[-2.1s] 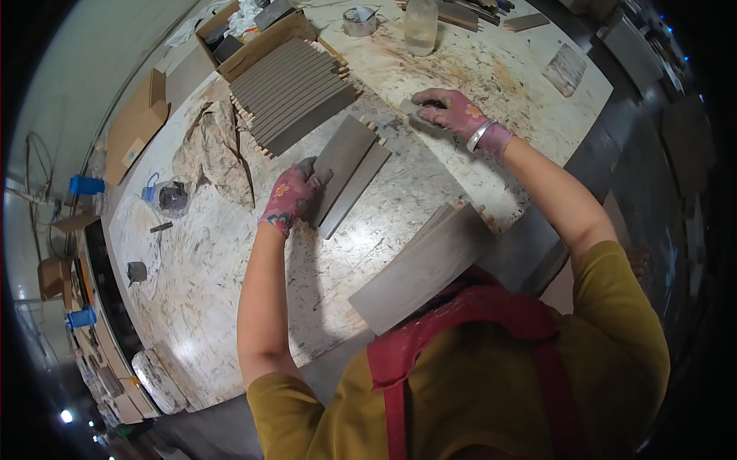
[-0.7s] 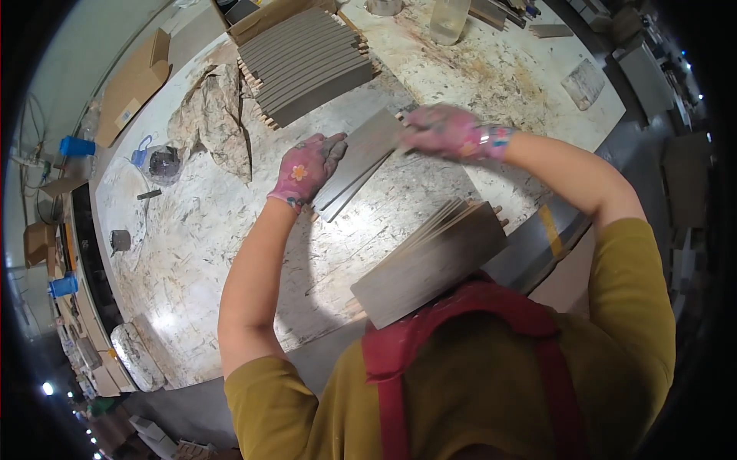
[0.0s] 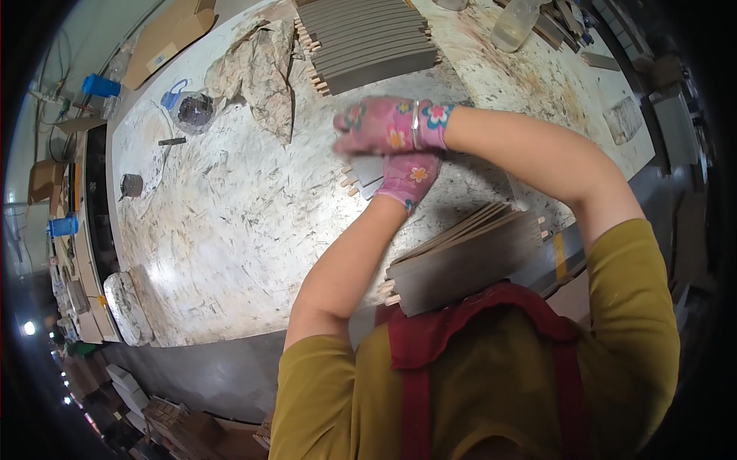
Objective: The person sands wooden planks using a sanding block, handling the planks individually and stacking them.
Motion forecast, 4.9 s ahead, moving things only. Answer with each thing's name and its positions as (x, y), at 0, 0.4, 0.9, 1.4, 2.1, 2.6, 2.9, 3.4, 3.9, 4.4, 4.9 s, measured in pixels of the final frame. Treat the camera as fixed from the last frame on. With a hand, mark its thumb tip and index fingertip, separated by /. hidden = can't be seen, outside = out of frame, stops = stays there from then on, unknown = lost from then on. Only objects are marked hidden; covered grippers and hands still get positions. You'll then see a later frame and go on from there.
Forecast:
gray sanding block: (344, 147) (431, 62) (547, 76) (450, 107) (384, 147) (340, 137) (337, 148) (332, 141) (405, 93) (332, 147) (470, 104)
gray wooden plank with dowels: (371, 169) (420, 111) (473, 264) stops
gray wooden plank with dowels: (373, 190) (373, 190) (373, 190) (407, 143) (386, 154) (377, 158) (376, 161) (375, 157) (402, 146) (406, 136) (398, 147)
left hand: (439, 152)/(431, 124) (427, 136)/(429, 100) (510, 247)/(512, 197) (403, 167)/(401, 127) (437, 181)/(435, 149) (448, 182)/(437, 143) (445, 182)/(435, 144) (447, 179)/(436, 139) (396, 179)/(380, 137) (376, 189)/(377, 171) (368, 180)/(362, 143)
right hand: (361, 153)/(348, 142) (450, 83)/(437, 54) (557, 89)/(550, 65) (453, 114)/(452, 94) (400, 156)/(381, 138) (352, 143)/(341, 133) (358, 146)/(344, 140) (352, 146)/(341, 137) (410, 105)/(397, 84) (335, 155)/(335, 139) (483, 113)/(473, 95)

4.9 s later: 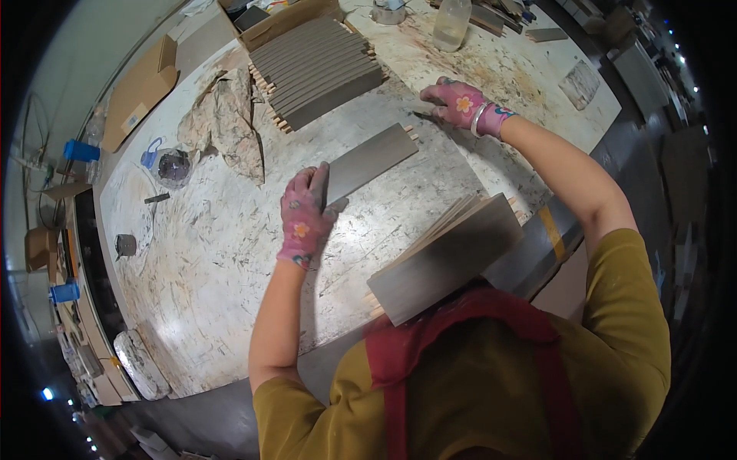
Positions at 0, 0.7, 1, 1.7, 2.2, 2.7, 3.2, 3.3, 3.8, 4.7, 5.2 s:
gray sanding block: (424, 108) (327, 198) (416, 97) (422, 141) (308, 186) (415, 86) (483, 116) (482, 122) (494, 152) (475, 159) (441, 112)
gray wooden plank with dowels: (363, 164) (340, 142) (342, 146) (363, 154) (339, 189) (352, 126) (337, 150) (337, 150) (348, 128) (451, 262) (451, 262)
gray wooden plank with dowels: (335, 99) (335, 99) (335, 99) (335, 99) (335, 99) (335, 99) (335, 99) (335, 99) (335, 99) (335, 95) (361, 124)
left hand: (341, 201)/(328, 168) (320, 166)/(323, 141) (338, 157)/(326, 133) (366, 173)/(362, 141) (403, 192)/(391, 158) (346, 140)/(338, 120) (304, 126)/(298, 106) (309, 137)/(296, 115) (345, 167)/(331, 123) (344, 142)/(335, 93) (359, 149)/(347, 113)
right hand: (438, 113)/(425, 99) (340, 191)/(322, 182) (411, 110)/(402, 94) (431, 143)/(419, 125) (314, 182)/(308, 170) (422, 96)/(412, 75) (485, 120)/(478, 105) (485, 125)/(479, 112) (501, 157)/(492, 143) (485, 163)/(476, 152) (446, 116)/(441, 105)

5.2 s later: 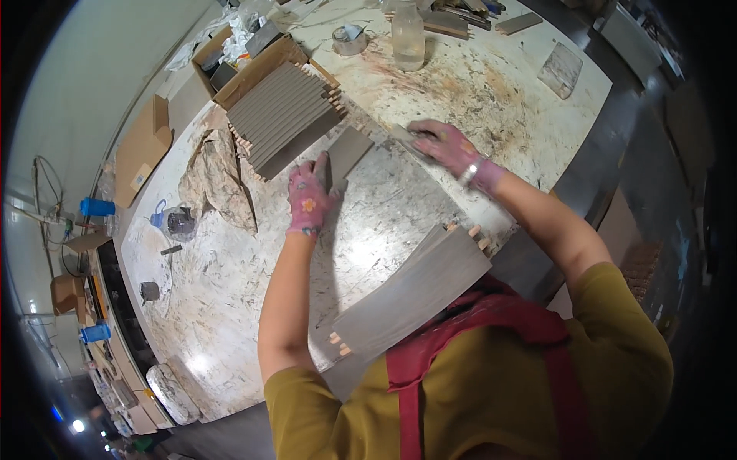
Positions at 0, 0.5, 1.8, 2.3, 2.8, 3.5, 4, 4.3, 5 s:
gray sanding block: (408, 139) (403, 171) (378, 124) (309, 233) (346, 131) (308, 249) (368, 139) (394, 142) (317, 179)
gray wooden plank with dowels: (339, 162) (348, 180) (332, 184) (327, 175) (330, 182) (340, 230) (340, 178) (329, 179) (331, 211)
left hand: (339, 187)/(322, 155) (348, 205)/(337, 173) (305, 200)/(308, 197) (299, 200)/(299, 183) (346, 187)/(331, 156) (391, 223)/(379, 202) (341, 201)/(329, 178) (337, 204)/(313, 170) (377, 224)/(369, 197)
right hand: (411, 143)/(408, 130) (404, 177)/(404, 158) (388, 129)/(376, 115) (318, 227)/(303, 221) (353, 140)/(347, 121) (318, 233)/(303, 239) (378, 144)/(363, 127) (403, 146)/(393, 130) (321, 192)/(315, 174)

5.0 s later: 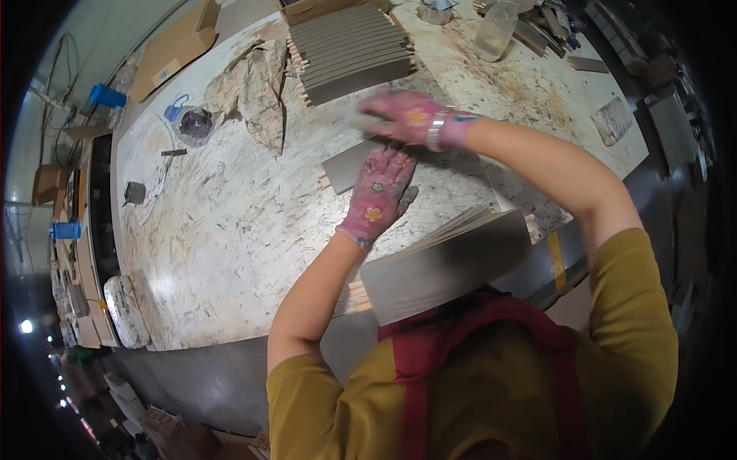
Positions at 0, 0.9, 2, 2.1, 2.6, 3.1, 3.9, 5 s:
gray sanding block: (366, 122) (485, 88) (455, 98) (447, 87) (429, 111) (331, 164) (356, 126) (442, 90)
gray wooden plank with dowels: (367, 160) (441, 144) (443, 269) stops
gray wooden plank with dowels: hidden hidden (377, 91) (379, 98) (381, 118) (357, 170) (381, 152) (390, 141)
gray wooden plank with dowels: hidden hidden (396, 94) (401, 100) (404, 118) (374, 162) stops
left hand: (411, 189)/(413, 159) (419, 197)/(416, 124) (370, 120)/(361, 78) (378, 127)/(361, 86) (385, 145)/(366, 103) (419, 190)/(416, 160) (411, 171)/(413, 147) (389, 135)/(375, 120)
right hand: (367, 136)/(364, 117) (491, 99)/(484, 78) (458, 98)/(454, 91) (451, 88)/(448, 83) (431, 120)/(431, 104) (349, 164)/(336, 154) (359, 134)/(355, 119) (449, 98)/(447, 86)

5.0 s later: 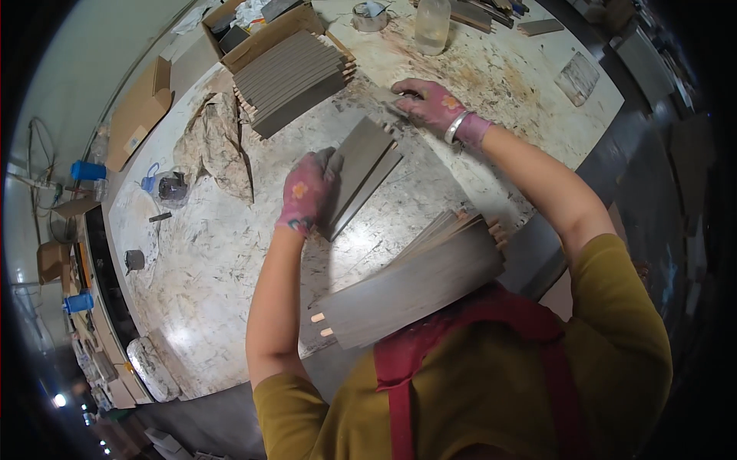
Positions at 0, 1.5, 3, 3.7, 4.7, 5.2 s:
gray sanding block: (390, 100) (331, 205) (383, 65) (474, 109) (428, 161) (285, 194)
gray wooden plank with dowels: (351, 164) (352, 171) (338, 153) (444, 274) (417, 287) (417, 287)
gray wooden plank with dowels: (366, 193) (366, 193) (366, 193) (366, 193) (354, 177) (338, 192)
left hand: (348, 160)/(333, 146) (322, 179)/(321, 166) (325, 152)/(330, 133) (421, 318)/(418, 257) (345, 206)/(343, 172) (383, 209)/(371, 177)
right hand: (398, 107)/(396, 94) (352, 199)/(325, 202) (414, 84)/(390, 64) (484, 127)/(471, 91) (427, 166)/(422, 147) (293, 199)/(288, 187)

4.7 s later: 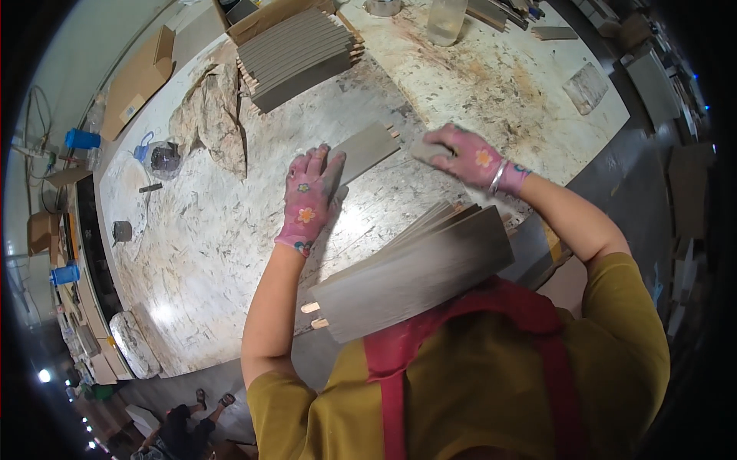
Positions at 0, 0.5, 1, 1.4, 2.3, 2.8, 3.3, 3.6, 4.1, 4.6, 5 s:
gray sanding block: (428, 151) (280, 172) (386, 102) (296, 158) (409, 129) (399, 136) (376, 158) (452, 125) (396, 91) (355, 99) (351, 108)
gray wooden plank with dowels: (351, 160) (333, 174) (345, 164) (338, 166) (345, 164) (342, 164) (340, 164) (348, 158) (344, 164) (322, 157) (336, 167)
left hand: (340, 189)/(341, 155) (379, 195)/(369, 162) (371, 193)/(372, 171) (375, 193)/(375, 171) (308, 163)/(311, 145) (309, 163)/(312, 144) (312, 163)/(313, 146) (323, 173)/(317, 146) (298, 170)/(345, 171) (302, 182)/(319, 176) (342, 186)/(325, 148)
right hand: (428, 156)/(424, 136) (287, 178)/(283, 165) (380, 112)/(377, 102) (311, 159)/(299, 156) (426, 142)/(407, 131) (419, 149)/(396, 139) (404, 164)/(384, 155) (462, 137)/(448, 117) (410, 108)/(401, 76) (373, 111)/(357, 79) (350, 114)/(346, 97)

